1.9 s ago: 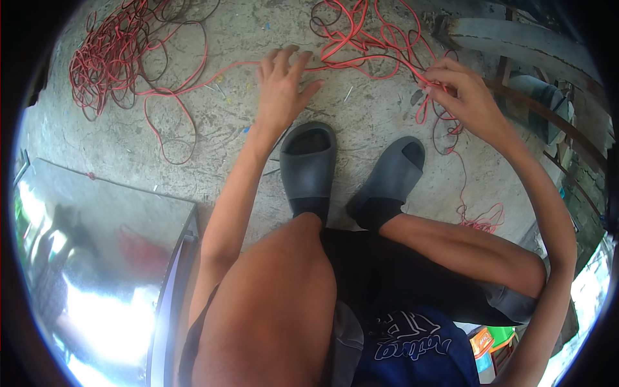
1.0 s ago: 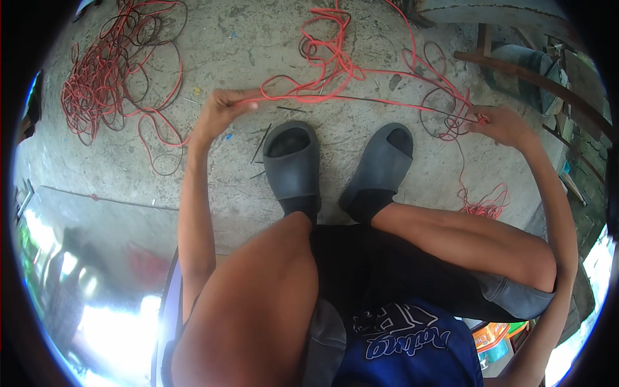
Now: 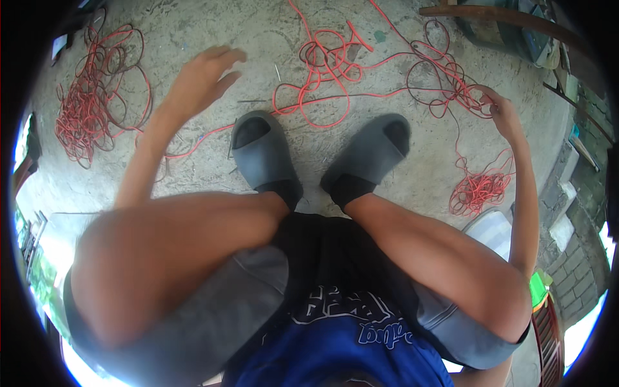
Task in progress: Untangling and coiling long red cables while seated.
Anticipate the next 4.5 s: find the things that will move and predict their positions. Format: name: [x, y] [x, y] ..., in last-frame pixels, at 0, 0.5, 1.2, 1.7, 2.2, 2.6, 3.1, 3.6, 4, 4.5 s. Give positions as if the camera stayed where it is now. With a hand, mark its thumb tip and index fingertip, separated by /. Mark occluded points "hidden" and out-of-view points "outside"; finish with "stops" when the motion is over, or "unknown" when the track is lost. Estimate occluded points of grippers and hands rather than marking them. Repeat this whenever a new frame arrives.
long tangled red and black cable: [334, 68] [328, 55] [363, 43] [434, 77] [415, 72] [416, 69] [405, 67] [406, 62] [417, 64] [418, 72]
left hand: [233, 72]/[238, 56] [296, 50]/[300, 32] [267, 9]/[273, 7] [196, 24]/[204, 22] [244, 14]/[258, 14] outside outside [320, 49]/[339, 34] [308, 54]/[309, 58] [279, 31]/[289, 45]
right hand: [497, 111]/[480, 88] [397, 92]/[395, 79] [461, 82]/[454, 78] [544, 173]/[542, 164] [578, 161]/[581, 158] [312, 89]/[315, 68] [321, 88]/[323, 74] [326, 49]/[338, 32] [364, 69]/[361, 41] [451, 136]/[441, 124]

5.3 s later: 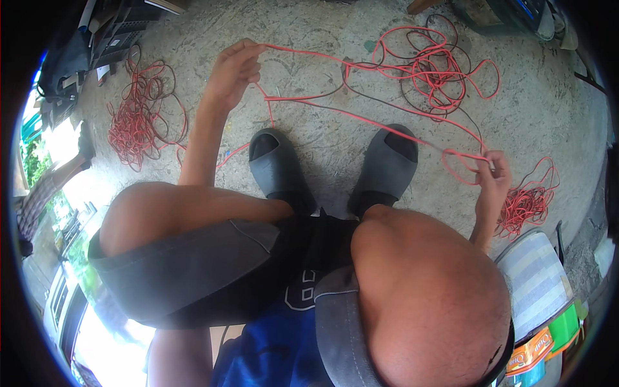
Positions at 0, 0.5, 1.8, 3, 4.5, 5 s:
long tangled red and black cable: [401, 75] [409, 73] [415, 68] [438, 56] [440, 92] [490, 100]
left hand: [262, 48]/[252, 55] [275, 66]/[264, 53] [278, 58]/[259, 63] [150, 65]/[146, 82] [419, 91]/[404, 85] outside
right hand: [479, 159]/[482, 162] [430, 146]/[433, 150] [309, 108]/[300, 95] [577, 167]/[583, 144] [462, 97]/[464, 95] [569, 226]/[566, 222]

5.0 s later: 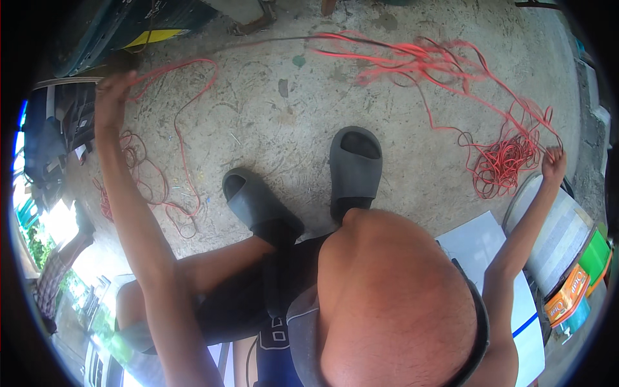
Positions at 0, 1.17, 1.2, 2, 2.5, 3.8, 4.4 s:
long tangled red and black cable: [416, 63] [432, 98] [425, 91] [389, 98] [392, 95] [436, 108] [442, 113]
left hand: [124, 65]/[119, 84] [321, 91]/[317, 89] [304, 81]/[301, 80] [344, 103]/[345, 87] [369, 102]/[369, 98] [347, 88]/[344, 80] [432, 122]/[425, 118]
right hand: [563, 152]/[559, 150] [468, 90]/[469, 89] [482, 93]/[483, 92] [403, 116]/[405, 104] [382, 106]/[395, 88] [464, 103]/[462, 83] [457, 121]/[456, 87]

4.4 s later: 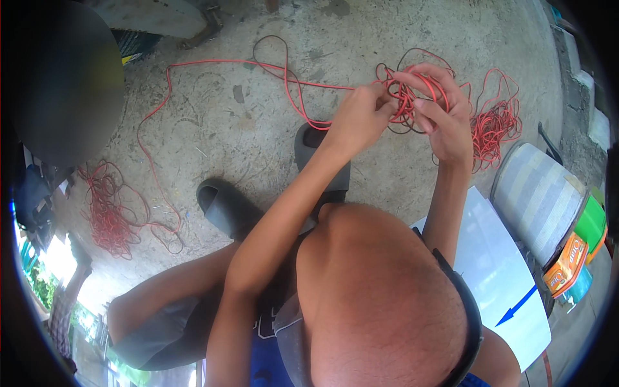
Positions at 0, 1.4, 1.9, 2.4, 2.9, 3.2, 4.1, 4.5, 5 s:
long tangled red and black cable: [406, 97] [407, 79] [397, 70] [396, 69] [386, 59] [450, 75] [364, 77] [354, 83] [457, 112]
left hand: [397, 107]/[390, 104] [390, 91]/[385, 84] [380, 88]/[382, 78] [358, 65]/[364, 50] [382, 40]/[382, 43] [386, 78]/[392, 75] [347, 82]/[350, 80] [345, 98]/[346, 92] [317, 99]/[332, 83]
right hand: [422, 103]/[418, 67] [419, 82]/[413, 77] [409, 92]/[419, 88] [421, 61]/[410, 64] [379, 76]/[345, 67] [482, 91]/[478, 56] [365, 85]/[361, 85] [367, 84]/[375, 81] [474, 123]/[480, 122]

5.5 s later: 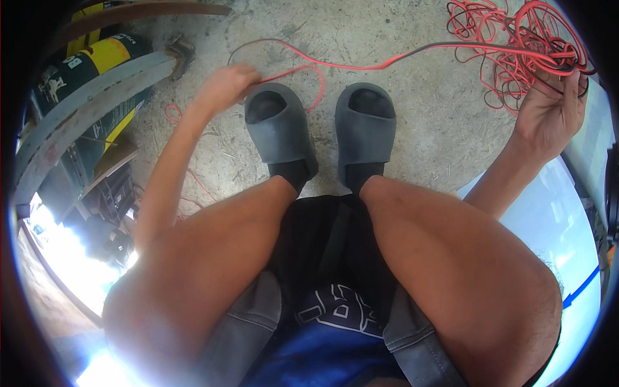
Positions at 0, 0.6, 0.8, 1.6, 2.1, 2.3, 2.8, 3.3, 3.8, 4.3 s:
long tangled red and black cable: [537, 48] [375, 45] [376, 37] [394, 30] [380, 42] [381, 42] [377, 34] [372, 45] [347, 6] [340, 11]
left hand: [254, 88]/[254, 81] [212, 146]/[209, 142] [274, 94]/[268, 80] [255, 80]/[266, 66] [343, 52]/[344, 39] [365, 51]/[360, 41] outside outside outside [323, 14]/[321, 16]
right hand: [575, 78]/[580, 73] [379, 51]/[382, 36] [380, 37]/[388, 24] [394, 42]/[412, 36] [389, 52]/[407, 42] [392, 51]/[411, 40] [401, 51]/[417, 40] [414, 85]/[415, 85] [428, 81]/[450, 60] [345, 47]/[346, 35]

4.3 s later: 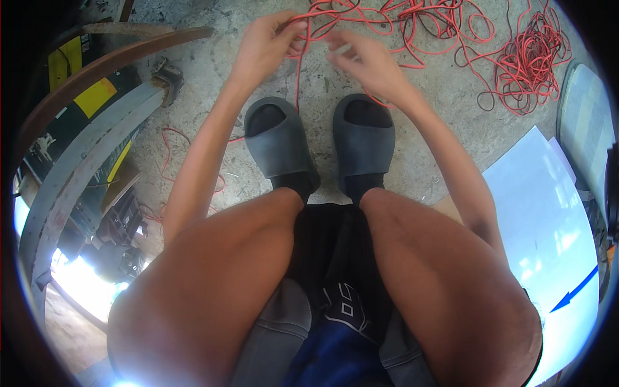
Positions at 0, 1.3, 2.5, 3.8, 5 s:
long tangled red and black cable: [324, 19] [307, 36] [433, 64] [362, 30] [380, 47]
left hand: [306, 25]/[304, 26] [274, 44]/[249, 55] [383, 99]/[403, 39] [354, 37]/[356, 8] [148, 64]/[176, 63]
right hand: [333, 60]/[333, 44] [371, 44]/[349, 30] unknown

